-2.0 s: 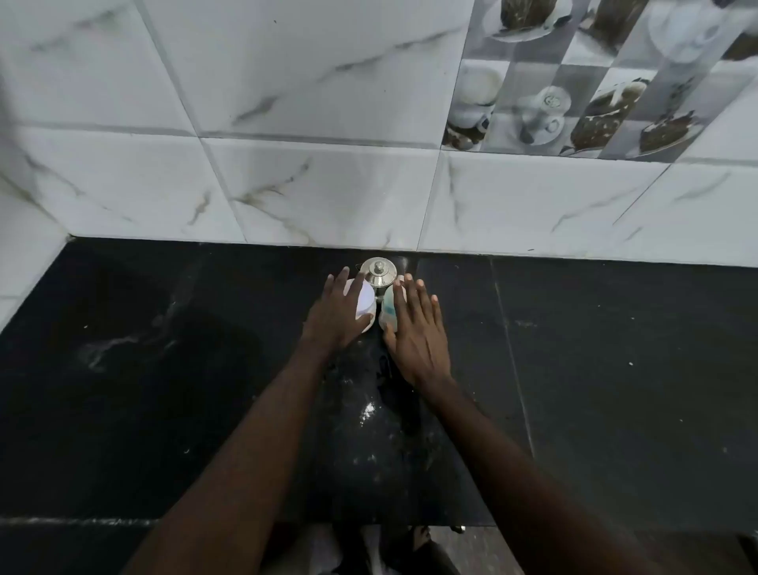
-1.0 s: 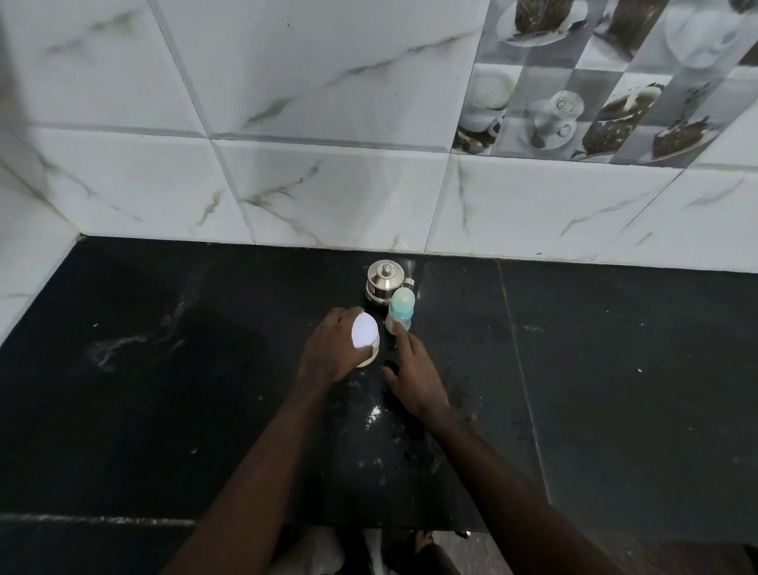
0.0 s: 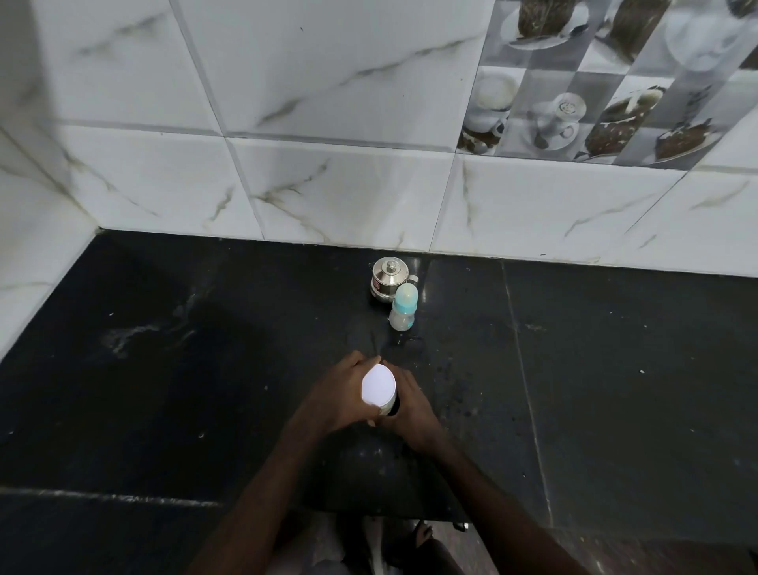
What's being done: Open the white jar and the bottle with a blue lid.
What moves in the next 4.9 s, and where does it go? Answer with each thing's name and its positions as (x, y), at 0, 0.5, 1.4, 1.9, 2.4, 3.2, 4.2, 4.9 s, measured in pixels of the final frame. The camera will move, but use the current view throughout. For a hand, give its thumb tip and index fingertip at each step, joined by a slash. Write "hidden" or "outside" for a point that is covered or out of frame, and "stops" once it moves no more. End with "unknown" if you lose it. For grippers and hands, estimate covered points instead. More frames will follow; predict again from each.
round white jar lid: (378, 385) (378, 384) (347, 368) (328, 397) (341, 429) (348, 435) stops
clear baby bottle: (402, 319) (402, 319) (402, 319) (402, 319) (402, 319) (399, 318) (421, 400) (426, 405)
clear bottle cap: (406, 294) (406, 294) (406, 294) (406, 294) (406, 294) (401, 295) (429, 383) (435, 385)
left hand: (381, 409)/(375, 355) (392, 408)/(367, 365) (369, 363)/(350, 348) (347, 419)/(313, 403) (366, 467)/(331, 422) (369, 326)/(355, 305) (414, 388)/(435, 338) (432, 402)/(435, 370)
right hand: (369, 426)/(383, 369) (379, 400)/(388, 371) (368, 423)/(379, 378) (367, 429)/(382, 375) (405, 430)/(400, 368) (400, 311)/(402, 284) (424, 401)/(435, 369) (424, 402)/(437, 371)

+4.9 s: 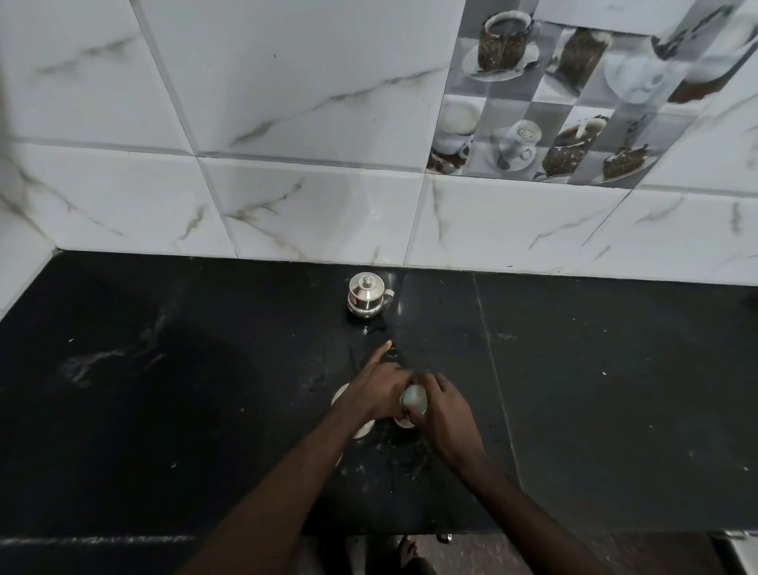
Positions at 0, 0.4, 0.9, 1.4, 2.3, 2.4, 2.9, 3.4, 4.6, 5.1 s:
clear bottle cap: (415, 397) (413, 401) (438, 392) (462, 402) (455, 407) stops
blue bottle lid with teat: hidden hidden (413, 401) (415, 401) (413, 400) (414, 400) (413, 400) (407, 405) (434, 396) (427, 403)
right hand: (404, 414)/(415, 383) (415, 412)/(409, 388) (437, 408)/(444, 388) (453, 420)/(465, 406) (402, 420)/(414, 391) (401, 419)/(415, 390) (417, 416)/(409, 386) (398, 423)/(399, 388) (430, 404)/(439, 402) (430, 399)/(434, 396)

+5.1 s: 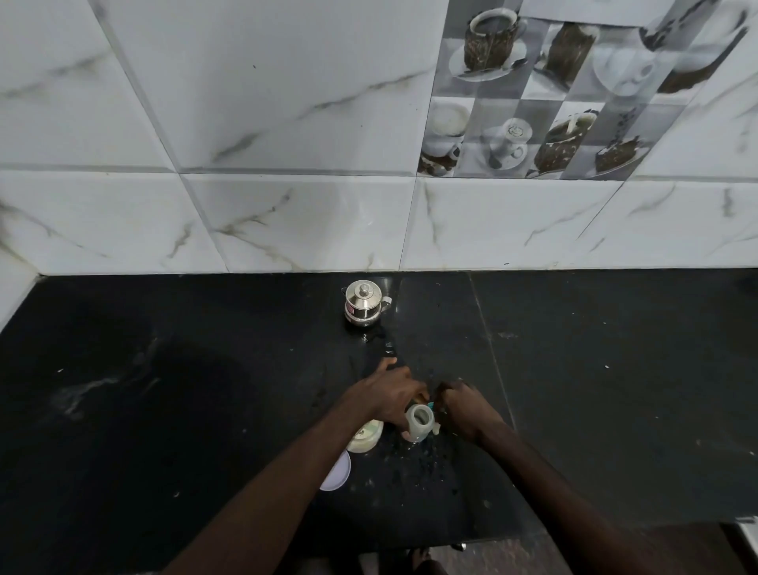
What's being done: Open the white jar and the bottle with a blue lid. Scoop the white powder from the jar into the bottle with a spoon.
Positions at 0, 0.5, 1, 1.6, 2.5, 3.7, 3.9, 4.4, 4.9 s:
jar of white powder: (365, 435) (365, 435) (365, 435) (359, 425) (357, 425) (350, 414) stops
small pale green scoop: hidden hidden (363, 423) (363, 423) (361, 413) (433, 415) (434, 415) (426, 416) (422, 415)
left hand: (410, 433)/(424, 400) (410, 429)/(424, 395) (405, 378)/(401, 368) (357, 467)/(357, 384) (356, 456)/(355, 394) (419, 449)/(424, 362) (420, 445)/(430, 368) (417, 432)/(425, 372) (416, 432)/(425, 374)
right hand: (436, 407)/(440, 403) (439, 417)/(434, 401) (452, 409)/(446, 411) (382, 406)/(378, 401) (384, 416)/(386, 425) (454, 430)/(450, 437) (455, 428)/(450, 433) (444, 427)/(444, 428) (438, 448)/(436, 432)

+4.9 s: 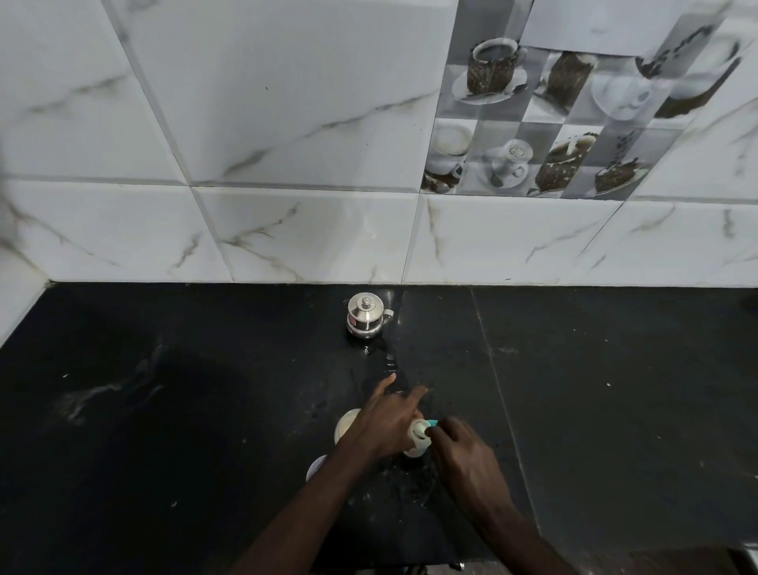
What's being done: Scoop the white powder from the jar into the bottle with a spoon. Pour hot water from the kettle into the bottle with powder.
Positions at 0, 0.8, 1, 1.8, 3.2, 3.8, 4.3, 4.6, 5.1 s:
small pale green scoop: (422, 429) (424, 430) (431, 425) hidden (358, 430) (358, 430) hidden hidden hidden
small steel kettle: (365, 314) (365, 314) (365, 314) (365, 314) (377, 314) (436, 346) (444, 375) (442, 384) (439, 389)
left hand: (415, 446)/(425, 387) (418, 444)/(426, 391) (417, 456)/(425, 386) (343, 388)/(345, 379) (388, 332)/(368, 312) (426, 354)/(418, 342) (437, 393)/(420, 374) (433, 407)/(416, 385) (427, 415)/(410, 393)
right hand: (437, 463)/(435, 447) (441, 450)/(435, 443) (454, 441)/(449, 432) (366, 465)/(366, 458) (397, 320)/(392, 313) (461, 331)/(440, 325) (468, 356)/(441, 351) (459, 367)/(436, 365) (450, 383)/(432, 378)

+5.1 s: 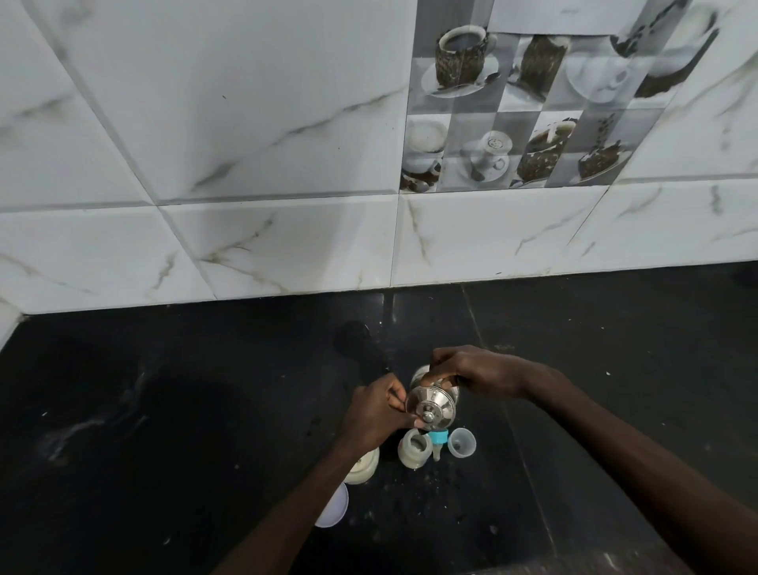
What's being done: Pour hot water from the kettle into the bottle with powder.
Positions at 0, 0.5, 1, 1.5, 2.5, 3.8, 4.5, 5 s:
left hand: (423, 427)/(403, 405) (420, 433)/(402, 411) stops
right hand: (443, 392)/(425, 388) (449, 397)/(418, 397) (452, 401)/(421, 405) (449, 404)/(424, 408) (442, 405)/(422, 408) (437, 412)/(421, 412) (439, 412)/(428, 411) (439, 409)/(427, 409)

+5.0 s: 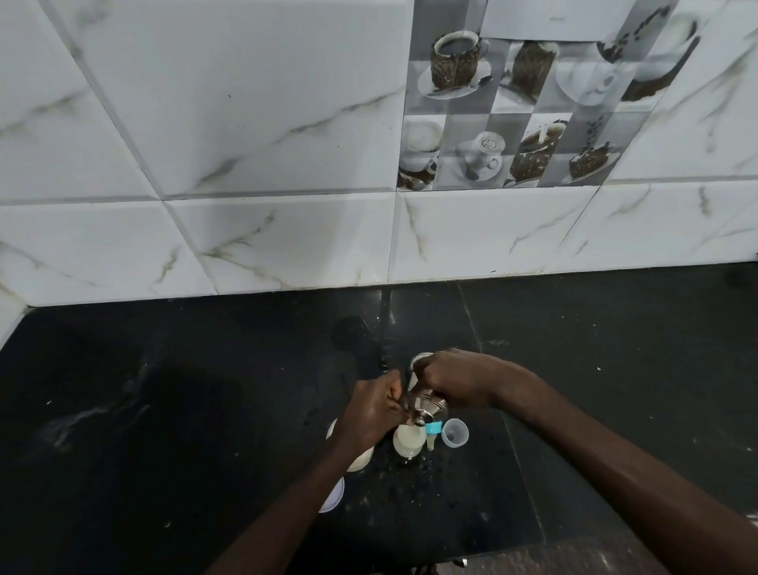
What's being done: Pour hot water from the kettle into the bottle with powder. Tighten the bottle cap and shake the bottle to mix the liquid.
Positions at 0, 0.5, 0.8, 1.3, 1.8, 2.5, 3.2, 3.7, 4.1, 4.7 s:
blue bottle lid with teat: (434, 429) (434, 429) (434, 429) (434, 429) (434, 429) (427, 412) (419, 407) (408, 431) stops
small steel kettle: (426, 401) (430, 390) (426, 373) (394, 352) (355, 321) (351, 325) stops
left hand: (409, 415)/(393, 403) (414, 409)/(404, 385) (432, 395)/(420, 348) (403, 366)/(393, 327) (362, 330)/(353, 305) (353, 338)/(351, 305) (372, 355)/(368, 303) (414, 460)/(388, 430) (413, 450)/(397, 420) (417, 454)/(412, 425)
right hand: (432, 395)/(421, 396) (448, 370)/(419, 372) (453, 354)/(432, 350) (415, 342)/(407, 329) (461, 409)/(459, 405) (423, 412)/(443, 415) (422, 420)/(418, 393) (416, 431)/(402, 410) (419, 439)/(406, 411) (419, 443)/(407, 414)

